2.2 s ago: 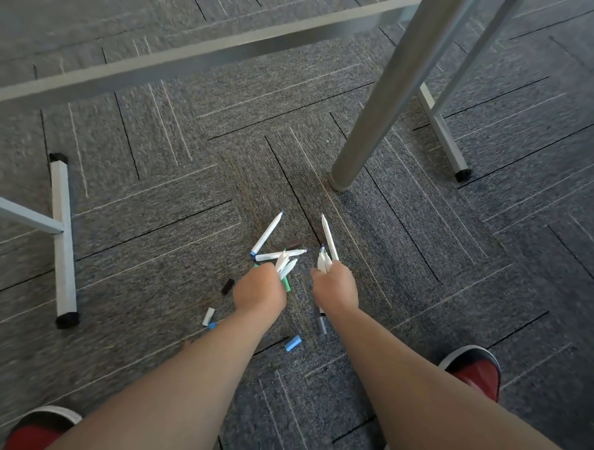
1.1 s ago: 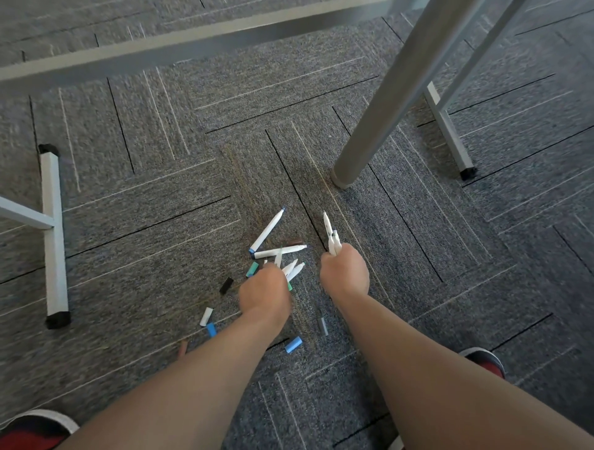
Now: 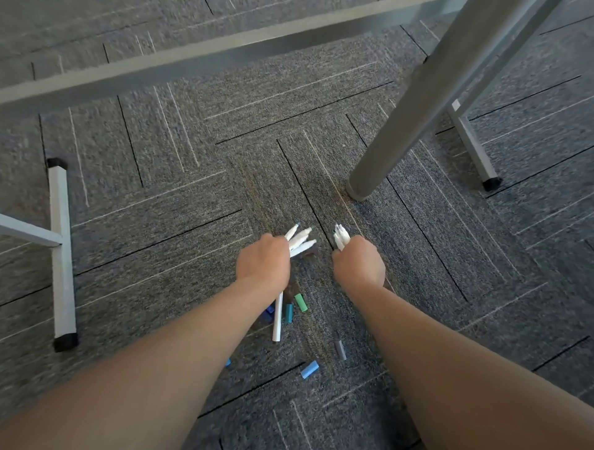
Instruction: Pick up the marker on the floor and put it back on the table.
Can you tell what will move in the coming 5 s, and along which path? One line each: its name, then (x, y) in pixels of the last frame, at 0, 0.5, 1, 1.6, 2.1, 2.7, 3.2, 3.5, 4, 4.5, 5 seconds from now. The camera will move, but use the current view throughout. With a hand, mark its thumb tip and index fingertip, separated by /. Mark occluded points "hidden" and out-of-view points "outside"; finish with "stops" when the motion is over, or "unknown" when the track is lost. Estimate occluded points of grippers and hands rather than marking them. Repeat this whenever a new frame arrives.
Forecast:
bunch of white markers: (298, 242) (288, 235) (265, 236) (240, 260) (208, 220) hidden hidden hidden hidden hidden hidden
bunch of white markers: (342, 238) (315, 236) (288, 274) (275, 284) (305, 218) hidden hidden hidden hidden hidden hidden
white marker: (278, 315) (278, 315) (278, 315) (279, 304) (279, 284) hidden hidden hidden hidden hidden hidden
left hand: (278, 255)/(278, 248) (273, 247)/(272, 245) (262, 252)/(253, 249) (239, 276)/(234, 270) (212, 270)/(220, 273) unknown
right hand: (341, 250)/(348, 252) (309, 248)/(310, 251) (285, 289)/(286, 289) (274, 300)/(280, 301) (290, 232)/(295, 244) unknown

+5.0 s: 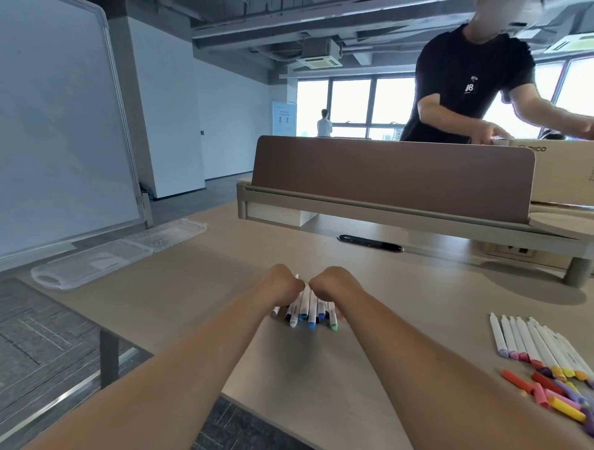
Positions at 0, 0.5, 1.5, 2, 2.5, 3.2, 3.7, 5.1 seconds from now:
bunch of white markers: (294, 308) (278, 311) hidden hidden hidden hidden hidden hidden
bunch of white markers: (320, 309) (294, 320) hidden hidden hidden hidden hidden hidden
left hand: (296, 285)/(291, 292) (245, 287)/(246, 299) outside outside outside outside outside outside
right hand: (323, 289)/(323, 297) (273, 275)/(277, 286) outside outside outside outside outside outside

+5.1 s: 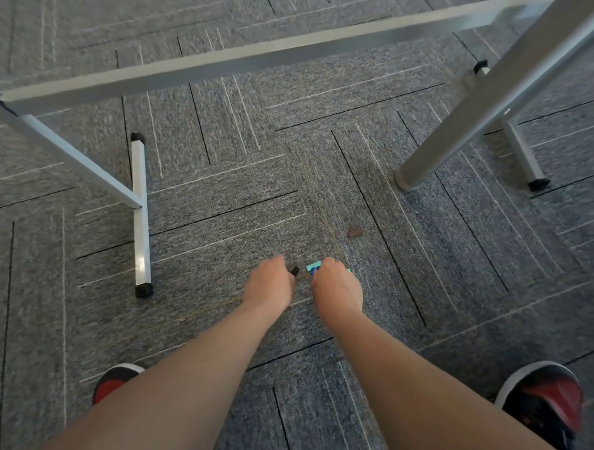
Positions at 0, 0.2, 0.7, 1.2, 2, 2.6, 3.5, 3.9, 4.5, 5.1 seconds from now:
mint green marker cap: (314, 266) (314, 266) (314, 266) hidden hidden (331, 240) (338, 236) (365, 171) hidden hidden
teal marker cap: (339, 286) (339, 286) (339, 286) (339, 286) (347, 262) (352, 245) hidden hidden hidden hidden
dark brown marker cap: (355, 233) (355, 233) (355, 233) (355, 233) (355, 233) (355, 233) (380, 203) (404, 176) hidden hidden
left hand: (284, 271)/(282, 272) (284, 270)/(287, 266) (300, 273)/(294, 265) (320, 264)/(318, 253) (310, 269)/(313, 268) (328, 239)/(325, 238) (338, 236)/(334, 234) (369, 165)/(362, 169) unknown
right hand: (323, 275)/(327, 269) (327, 273)/(325, 268) (332, 271)/(329, 266) (357, 276)/(357, 267) (348, 290)/(343, 287) (361, 247)/(359, 244) (368, 254)/(362, 255) (406, 183)/(423, 186) unknown

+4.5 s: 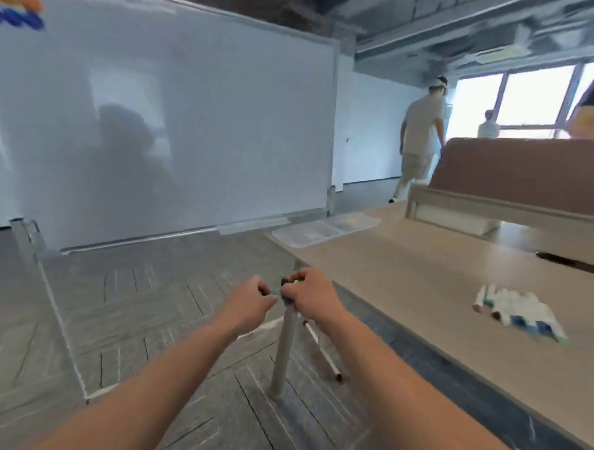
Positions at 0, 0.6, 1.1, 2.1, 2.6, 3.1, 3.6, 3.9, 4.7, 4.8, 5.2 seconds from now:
mint green marker cap: (296, 363) (475, 294) hidden hidden hidden hidden hidden hidden hidden hidden hidden
dark brown marker cap: (286, 283) (520, 295) hidden hidden hidden hidden hidden hidden hidden hidden hidden
left hand: (277, 295)/(269, 297) (480, 295)/(472, 299) (532, 332)/(529, 333) (531, 319)/(523, 303) (523, 331)/(515, 315) (532, 336)/(516, 317) (538, 338)/(525, 318) (542, 339)/(528, 322) (539, 328)/(527, 310) (539, 327)/(530, 310) outside
right hand: (284, 297)/(285, 295) (518, 309)/(516, 307) (576, 362)/(578, 361) (543, 336)/(550, 307) (551, 353)/(558, 332) (558, 345)/(562, 332) (570, 344)/(568, 322) (568, 352)/(568, 347) (583, 361)/(581, 354) (582, 362)/(590, 366) outside

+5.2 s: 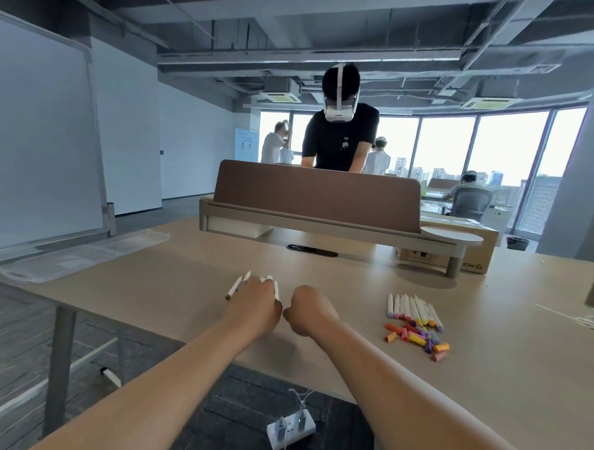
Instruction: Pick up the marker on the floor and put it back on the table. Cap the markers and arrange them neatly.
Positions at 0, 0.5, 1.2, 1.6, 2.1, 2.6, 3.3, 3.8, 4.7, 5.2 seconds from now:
white marker with orange end: hidden hidden (430, 320) (430, 320) (430, 320) (440, 323) (443, 307) (461, 310) (443, 300) (418, 283)
orange marker cap: (442, 347) (442, 347) (442, 347) (442, 347) (442, 347) (442, 347) (442, 347) (428, 327) (405, 294) (387, 275)
left hand: (275, 293)/(271, 298) (396, 288)/(392, 291) (417, 284)/(416, 286) (411, 295)/(411, 299) (410, 294)/(410, 296) (418, 315)/(416, 314) (424, 334)/(420, 332) (452, 342)/(441, 340) (400, 293)/(403, 295) (381, 274)/(387, 274)
right hand: (293, 309)/(297, 308) (416, 306)/(413, 311) (436, 301)/(445, 305) (433, 313)/(439, 318) (432, 315)/(439, 318) (431, 316)/(437, 320) (441, 312)/(445, 317) (458, 315)/(457, 320) (431, 298)/(427, 307) (412, 288)/(405, 293)

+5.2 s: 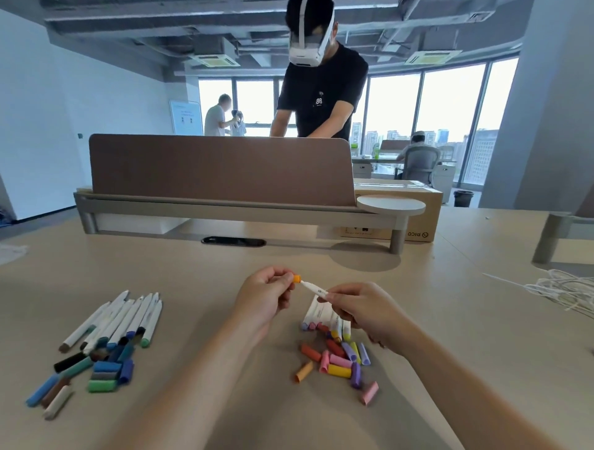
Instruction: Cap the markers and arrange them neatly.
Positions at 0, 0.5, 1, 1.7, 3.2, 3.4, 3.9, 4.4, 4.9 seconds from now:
white marker with orange end: (325, 295) (331, 283) (365, 296) (359, 321) stops
orange marker cap: (296, 278) (311, 277) (353, 281) (354, 298) stops
white marker with dusty pink end: hidden (369, 326) (369, 326) (369, 326) (342, 305) (343, 306) (361, 300) stops
dusty pink marker cap: (369, 392) (369, 392) (369, 392) (369, 392) (369, 392) (369, 392) (369, 392) (370, 393) (366, 358)
left hand: (289, 277)/(296, 277) (307, 272)/(313, 274) (332, 278)/(340, 276) (339, 286)/(344, 289) (314, 373)/(300, 368) (322, 368)/(307, 362) (378, 393)/(384, 371) (380, 409)/(375, 390) (376, 382)/(375, 377)
right hand: (328, 294)/(319, 303) (327, 284)/(329, 291) (363, 295)/(370, 303) (374, 305)/(377, 308) (338, 301)/(346, 312) (340, 300)/(350, 311) (358, 299)/(364, 303) stops

